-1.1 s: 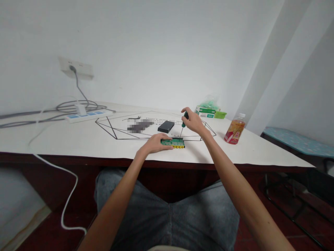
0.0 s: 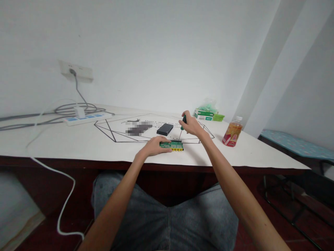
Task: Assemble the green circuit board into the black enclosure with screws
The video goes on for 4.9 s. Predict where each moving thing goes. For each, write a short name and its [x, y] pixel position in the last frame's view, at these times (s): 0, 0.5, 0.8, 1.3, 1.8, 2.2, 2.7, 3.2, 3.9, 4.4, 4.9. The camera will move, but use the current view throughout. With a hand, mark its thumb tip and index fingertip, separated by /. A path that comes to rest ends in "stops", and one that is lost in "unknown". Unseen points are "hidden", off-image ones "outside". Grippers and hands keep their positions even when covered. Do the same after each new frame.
green-handled screwdriver: [183, 123] [184, 124] [183, 123] [183, 123] [181, 130] [179, 133] [182, 132] [181, 134] [181, 134] [182, 133] [184, 132]
left hand: [173, 150]/[171, 143] [172, 150]/[171, 143] [172, 151]/[171, 143] [170, 140]/[167, 132] [158, 131]/[161, 134] [160, 129]/[162, 138] stops
right hand: [180, 121]/[181, 117] [182, 122]/[183, 121] [179, 122]/[182, 117] [180, 125]/[180, 119] [178, 127]/[182, 128] [176, 131]/[179, 131] [178, 129]/[182, 130] [177, 131]/[181, 133] [177, 131]/[182, 134] [179, 131]/[183, 133] [182, 128]/[185, 131]

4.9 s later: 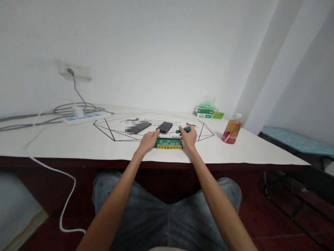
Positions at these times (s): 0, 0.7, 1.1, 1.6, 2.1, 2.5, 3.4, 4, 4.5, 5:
green-handled screwdriver: [183, 130] [181, 130] [181, 130] [181, 129] [181, 129] [181, 129] [181, 130] [181, 129] [171, 117] [166, 117]
right hand: [180, 126]/[184, 130] [178, 125]/[182, 128] [179, 125]/[182, 128] [178, 125]/[182, 128] [179, 125]/[182, 128] [178, 126]/[182, 128] [177, 126]/[182, 128] [177, 125]/[183, 124] [166, 116]/[172, 109] [161, 118]/[164, 107]

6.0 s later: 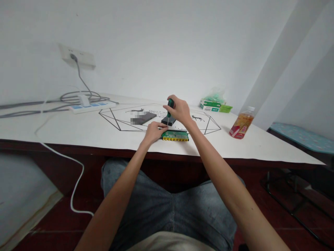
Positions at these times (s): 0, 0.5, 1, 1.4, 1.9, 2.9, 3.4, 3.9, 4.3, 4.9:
right hand: [164, 105]/[167, 102] [161, 107]/[164, 100] [163, 107]/[165, 99] [166, 107]/[169, 97] [164, 108]/[168, 98] [165, 107]/[170, 98] [165, 109]/[169, 97] stops

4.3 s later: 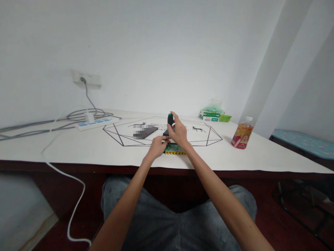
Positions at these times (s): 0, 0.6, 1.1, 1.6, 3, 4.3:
green-handled screwdriver: [170, 122] [169, 122] [171, 122] [172, 122] [173, 125] [198, 141]
left hand: [168, 141]/[172, 141] [168, 141]/[172, 140] [169, 141]/[171, 139] [168, 141]/[172, 141] [169, 141]/[173, 143] [177, 145]/[176, 143]
right hand: [170, 125]/[172, 111] [168, 125]/[171, 112] [168, 125]/[172, 113] [170, 124]/[172, 112] [169, 123]/[171, 115] [198, 141]/[199, 137]

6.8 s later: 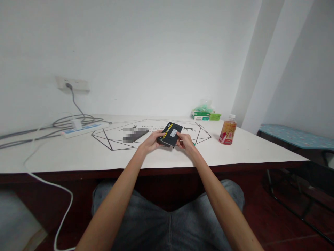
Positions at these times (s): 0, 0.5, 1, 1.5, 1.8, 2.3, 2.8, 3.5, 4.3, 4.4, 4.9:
green-handled screwdriver: hidden [194, 145] [194, 145] [194, 145] [194, 145] [194, 145] [191, 143] [188, 142] stops
green circuit board on black base plate: [171, 134] [171, 134] [171, 135] [170, 135] [169, 135] [170, 133] [169, 136] [154, 141] [161, 143] [155, 145] [155, 145]
black enclosure cover: [166, 141] [167, 141] [168, 139] [169, 138] [169, 137] [169, 135] [169, 138] [155, 145] [157, 146] [153, 147] [153, 147]
left hand: [167, 135]/[169, 132] [168, 136]/[170, 132] [169, 135]/[171, 131] [167, 134]/[170, 132] [168, 134]/[170, 130] [171, 136]/[170, 127] [171, 140]/[171, 131] [155, 147]/[160, 139] [167, 135]/[166, 139] [170, 135]/[169, 138] [170, 133]/[172, 141]
right hand: [176, 132]/[178, 139] [176, 132]/[178, 140] [175, 131]/[177, 139] [174, 132]/[177, 139] [173, 132]/[176, 139] [172, 133]/[173, 134] [179, 129]/[183, 134] [187, 143]/[191, 142] [188, 140]/[187, 142] stops

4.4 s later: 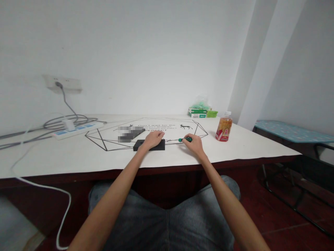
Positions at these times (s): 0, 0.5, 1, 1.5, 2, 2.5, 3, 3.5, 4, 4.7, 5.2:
green circuit board on black base plate: [153, 144] [153, 144] [153, 144] [153, 144] [153, 144] [144, 144] [143, 144] [142, 144] [141, 144] stops
black enclosure cover: [151, 146] [151, 146] [151, 146] [151, 146] [151, 146] [146, 146] stops

